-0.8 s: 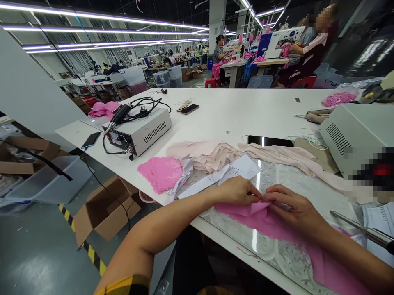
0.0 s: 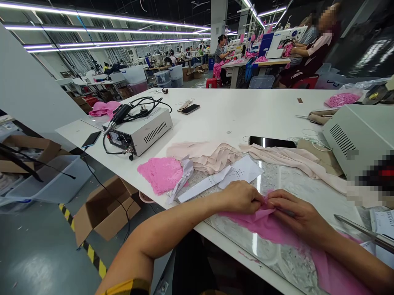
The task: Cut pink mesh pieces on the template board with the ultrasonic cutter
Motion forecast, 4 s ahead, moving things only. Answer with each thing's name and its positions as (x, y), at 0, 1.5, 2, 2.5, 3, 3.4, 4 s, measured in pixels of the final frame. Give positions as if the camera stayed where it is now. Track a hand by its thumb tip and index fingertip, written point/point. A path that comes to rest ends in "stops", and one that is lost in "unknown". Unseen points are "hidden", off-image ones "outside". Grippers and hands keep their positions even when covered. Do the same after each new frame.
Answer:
pink mesh piece: (262, 220) (262, 207) (258, 204) (269, 190) (264, 219) (262, 218) (264, 214)
left hand: (259, 204)/(265, 207) (241, 209)/(245, 205) (233, 207)/(235, 211) (239, 177)/(245, 180) (248, 235)/(252, 216) (246, 230)/(253, 212) (239, 217)/(241, 212)
right hand: (271, 207)/(266, 209) (285, 214)/(273, 208) (285, 224)/(279, 231) unknown

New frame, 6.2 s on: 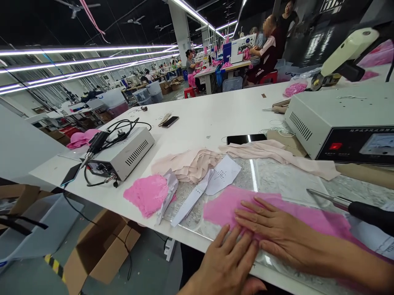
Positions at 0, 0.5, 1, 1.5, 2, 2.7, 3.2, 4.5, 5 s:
pink mesh piece: (239, 206) (243, 212) (241, 209) (237, 211) (240, 212) (246, 212) (247, 211) stops
left hand: outside/(259, 244) outside/(259, 245) outside/(259, 246) outside/(259, 249) (229, 259)/(218, 220) (254, 229)/(238, 194) (254, 230)/(244, 200) (255, 230)/(248, 202) (257, 231)/(248, 201)
right hand: (257, 243)/(234, 220) (264, 220)/(247, 196) (264, 235)/(244, 207) (254, 226)/(234, 207) (251, 225)/(233, 206) (252, 230)/(236, 195) (268, 227)/(250, 191) unknown

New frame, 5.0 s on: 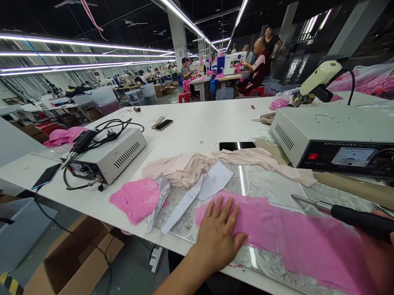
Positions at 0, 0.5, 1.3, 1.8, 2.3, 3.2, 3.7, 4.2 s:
black ultrasonic cutter handpiece: hidden hidden (297, 191) (292, 193) (290, 192) (279, 191) (289, 194) (305, 200)
left hand: (247, 236)/(238, 207) (247, 234)/(239, 207) (247, 234)/(239, 207) (247, 235)/(239, 207) (246, 235)/(239, 206) (247, 235)/(239, 207) (248, 235)/(238, 205) (222, 221)/(225, 205)

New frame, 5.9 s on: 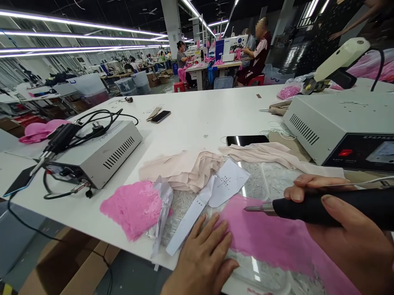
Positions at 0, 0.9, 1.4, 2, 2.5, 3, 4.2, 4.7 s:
black ultrasonic cutter handpiece: (326, 209) hidden hidden (293, 204) (290, 209) (287, 212) hidden (275, 221)
left hand: (235, 262)/(233, 235) (235, 261)/(232, 235) (236, 264)/(231, 237) (236, 266)/(229, 238) (234, 281)/(228, 249) (233, 279)/(227, 249) (230, 284)/(224, 253) (228, 286)/(222, 254)

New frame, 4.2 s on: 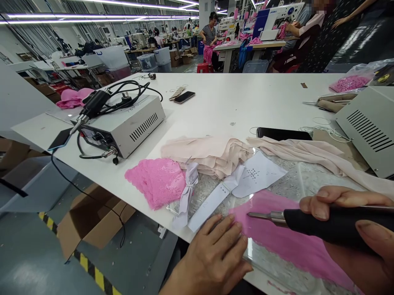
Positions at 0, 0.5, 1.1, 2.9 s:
black ultrasonic cutter handpiece: hidden (331, 224) (320, 229) (364, 235)

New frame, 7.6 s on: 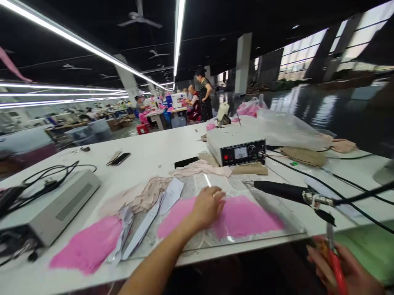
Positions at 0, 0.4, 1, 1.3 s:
red-handled scissors: hidden hidden (321, 272) (289, 244)
left hand: (224, 200)/(226, 195) (229, 159)/(226, 151) (234, 159)/(234, 151) (293, 294)/(293, 284)

